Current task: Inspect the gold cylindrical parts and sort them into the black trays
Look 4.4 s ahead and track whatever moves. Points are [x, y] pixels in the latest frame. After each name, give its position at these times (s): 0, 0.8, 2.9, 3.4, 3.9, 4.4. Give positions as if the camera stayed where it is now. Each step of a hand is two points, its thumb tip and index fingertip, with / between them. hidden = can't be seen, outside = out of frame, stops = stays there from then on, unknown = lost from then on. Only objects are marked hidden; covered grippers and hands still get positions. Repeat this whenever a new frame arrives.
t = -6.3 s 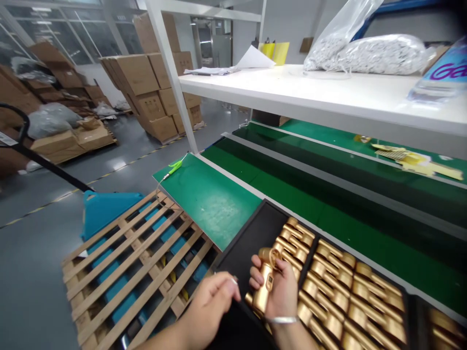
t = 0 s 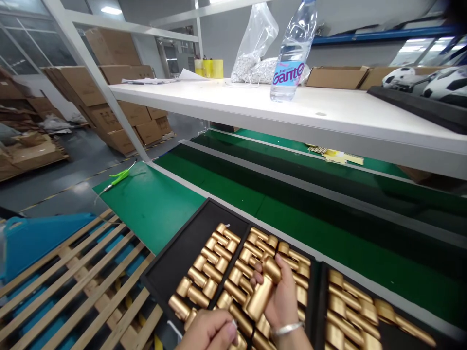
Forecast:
gold cylindrical handheld fan: [263, 288] [281, 325] hidden hidden hidden outside
gold cylindrical handheld fan: [228, 233] [228, 233] [228, 233] [226, 232] [252, 277] [275, 304]
white charging cable: [233, 324] outside hidden hidden [235, 320] [260, 332]
left hand: [239, 323]/outside outside unknown
right hand: [275, 255]/[269, 262] [290, 300]/[283, 299] unknown

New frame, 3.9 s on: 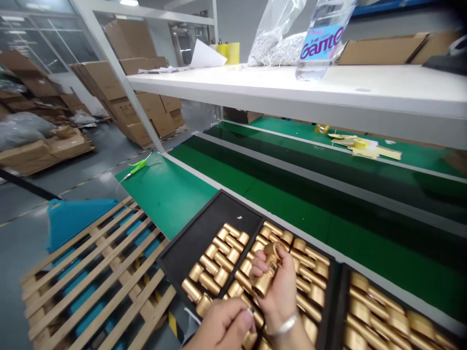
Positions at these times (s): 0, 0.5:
gold cylindrical handheld fan: [266, 270] [291, 301]
white charging cable: [249, 311] [276, 327]
left hand: [250, 311]/[250, 337] [281, 333]/outside
right hand: [277, 246]/[270, 254] [310, 276]/[298, 281]

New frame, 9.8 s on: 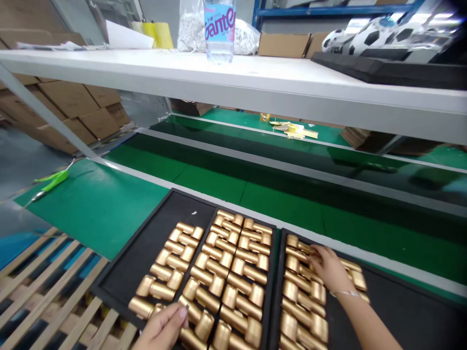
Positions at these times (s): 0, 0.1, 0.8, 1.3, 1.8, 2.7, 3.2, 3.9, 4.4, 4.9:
gold cylindrical handheld fan: [190, 230] [190, 230] [190, 230] [190, 231] [212, 279] [237, 308] [246, 309] [258, 310] [245, 303] [257, 313]
white charging cable: hidden [185, 307] [167, 308] [153, 305] [192, 312] [212, 339] [222, 349] outside [224, 341] [226, 345]
right hand: [309, 255]/[308, 248] [311, 254]/[312, 249] [298, 246]/[299, 245] [190, 235]/[196, 229] [218, 252]/[212, 266] [255, 280]/[244, 293] unknown

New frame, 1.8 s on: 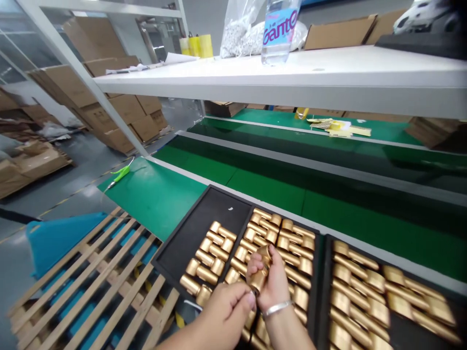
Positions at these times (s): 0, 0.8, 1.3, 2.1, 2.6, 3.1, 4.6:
gold cylindrical handheld fan: [260, 269] [292, 299] [300, 302] [311, 306] [297, 297] [313, 309] [426, 332]
white charging cable: [252, 292] [274, 320] [285, 331] outside [288, 324] [288, 328] [230, 307]
left hand: [252, 295]/[250, 316] [281, 323]/[273, 345] unknown
right hand: [267, 244]/[263, 256] [314, 276]/[301, 287] unknown

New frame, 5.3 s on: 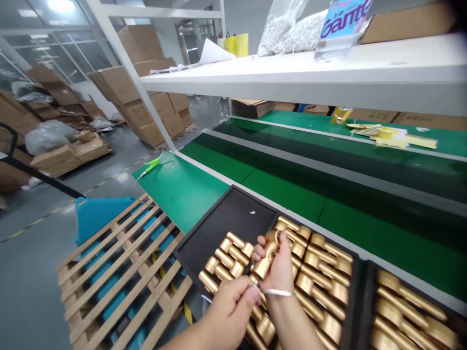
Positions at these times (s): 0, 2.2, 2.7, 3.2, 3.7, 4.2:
gold cylindrical handheld fan: [266, 257] outside hidden hidden hidden hidden
gold cylindrical handheld fan: [241, 244] [241, 244] [241, 244] [241, 244] [250, 251] hidden
white charging cable: [255, 286] [291, 338] [288, 340] [262, 313] [230, 286] [261, 298]
left hand: [255, 288]/[251, 309] [294, 338]/outside [293, 341]/outside [264, 314]/[256, 338] [234, 285]/[231, 308] [267, 306]/[259, 330]
right hand: [284, 231]/[270, 240] outside unknown

